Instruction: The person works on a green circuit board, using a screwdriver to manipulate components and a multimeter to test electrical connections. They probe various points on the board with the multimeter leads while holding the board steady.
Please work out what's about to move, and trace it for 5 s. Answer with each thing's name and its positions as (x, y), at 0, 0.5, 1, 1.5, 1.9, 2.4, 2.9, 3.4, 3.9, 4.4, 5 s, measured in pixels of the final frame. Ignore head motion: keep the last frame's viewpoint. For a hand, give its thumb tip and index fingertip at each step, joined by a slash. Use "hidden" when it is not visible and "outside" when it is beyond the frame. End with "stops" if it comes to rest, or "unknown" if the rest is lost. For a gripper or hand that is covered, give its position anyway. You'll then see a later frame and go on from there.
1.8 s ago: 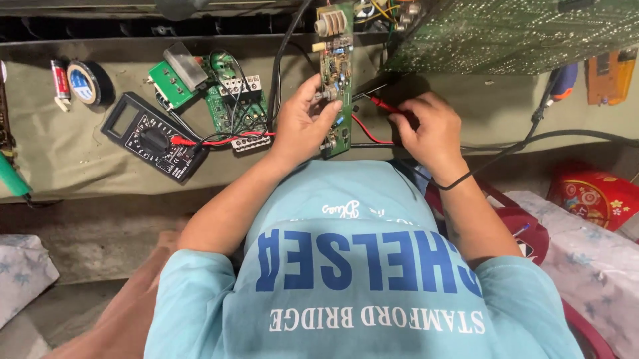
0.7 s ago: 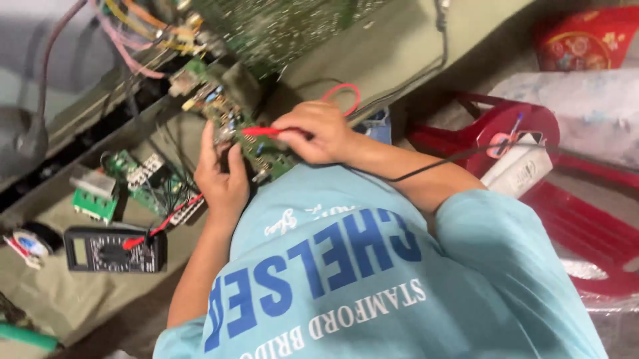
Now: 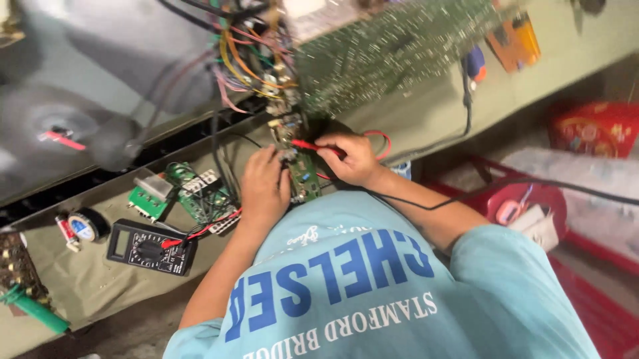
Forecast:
red multimeter probe: (312, 147) (307, 136) (321, 138) (318, 138) (321, 134) (322, 133) (329, 128) (333, 126) (339, 141) stops
small screwdriver with red cap: hidden hidden hidden (277, 136) (271, 139) (273, 134) (273, 141) (274, 138) (273, 163) (283, 162) (273, 151)
left hand: (286, 169)/(282, 152) (288, 160)/(280, 138) (295, 160)/(291, 135) (289, 157)/(286, 150) (284, 157)/(281, 151) (283, 152)/(281, 149) (287, 169)/(286, 159) (288, 160)/(280, 154) (287, 198)/(273, 195) (275, 190)/(272, 184) (279, 166)/(278, 171)
right hand: (319, 148)/(317, 143) (318, 141)/(314, 134) (319, 146)/(323, 143) (316, 144)/(324, 143) (317, 142)/(324, 142) (316, 140)/(318, 138) (325, 138)/(323, 134) (337, 136)/(331, 121) (345, 158)/(336, 157) (332, 177)/(332, 155) (337, 163)/(333, 156)

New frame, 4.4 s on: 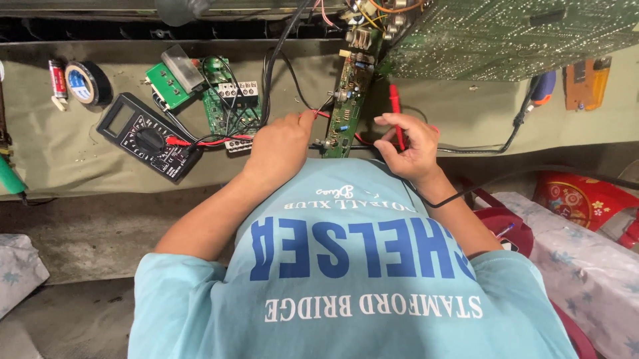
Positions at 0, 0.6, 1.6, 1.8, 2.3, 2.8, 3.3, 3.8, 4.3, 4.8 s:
red multimeter probe: (395, 105) (397, 101) (469, 82) (469, 82) (435, 94) (419, 96) (407, 92) (400, 95) stops
small screwdriver with red cap: (324, 106) (320, 89) (329, 94) stops
left hand: (303, 133)/(303, 125) (319, 109)/(316, 113) (268, 96)/(271, 97) (307, 131)/(310, 121) (318, 123)/(314, 123) (322, 122)/(317, 128) (320, 133)/(322, 121) (326, 126)/(320, 125) (329, 121)/(308, 113) (321, 107)/(313, 107)
right hand: (374, 139)/(383, 117) (385, 127)/(383, 118) (446, 113)/(443, 105) (446, 114)/(443, 106) (419, 118)/(414, 111) (404, 121)/(400, 115) (395, 115)/(390, 110) (386, 118)/(382, 114) (384, 120)/(381, 115) (389, 118)/(392, 99)

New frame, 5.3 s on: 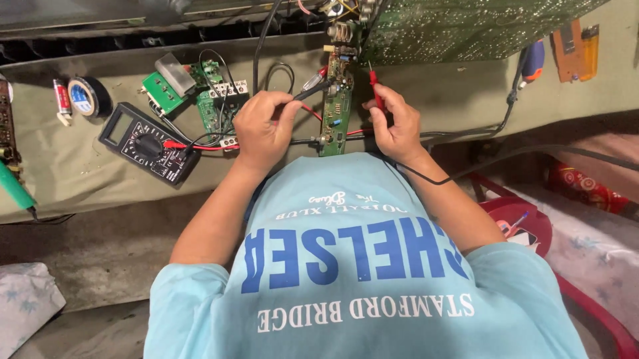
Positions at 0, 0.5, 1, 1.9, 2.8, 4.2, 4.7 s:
red multimeter probe: (376, 89) (376, 93) (358, 90) (357, 78) (347, 78) (354, 78) (353, 75)
black multimeter probe: (310, 92) (315, 93) (319, 91) (314, 81) (317, 78) (319, 74) (323, 73)
left hand: (300, 100)/(294, 101) (305, 108)/(303, 97) (304, 108)/(313, 90) (312, 91)/(315, 78) (305, 97)/(313, 71) (311, 88)/(318, 60) (310, 92)/(320, 65)
right hand: (376, 107)/(374, 87) (373, 111)/(375, 88) (362, 111)/(357, 94) (360, 103)/(357, 84) (351, 99)/(346, 82) (355, 87)/(351, 65) (357, 88)/(351, 67)

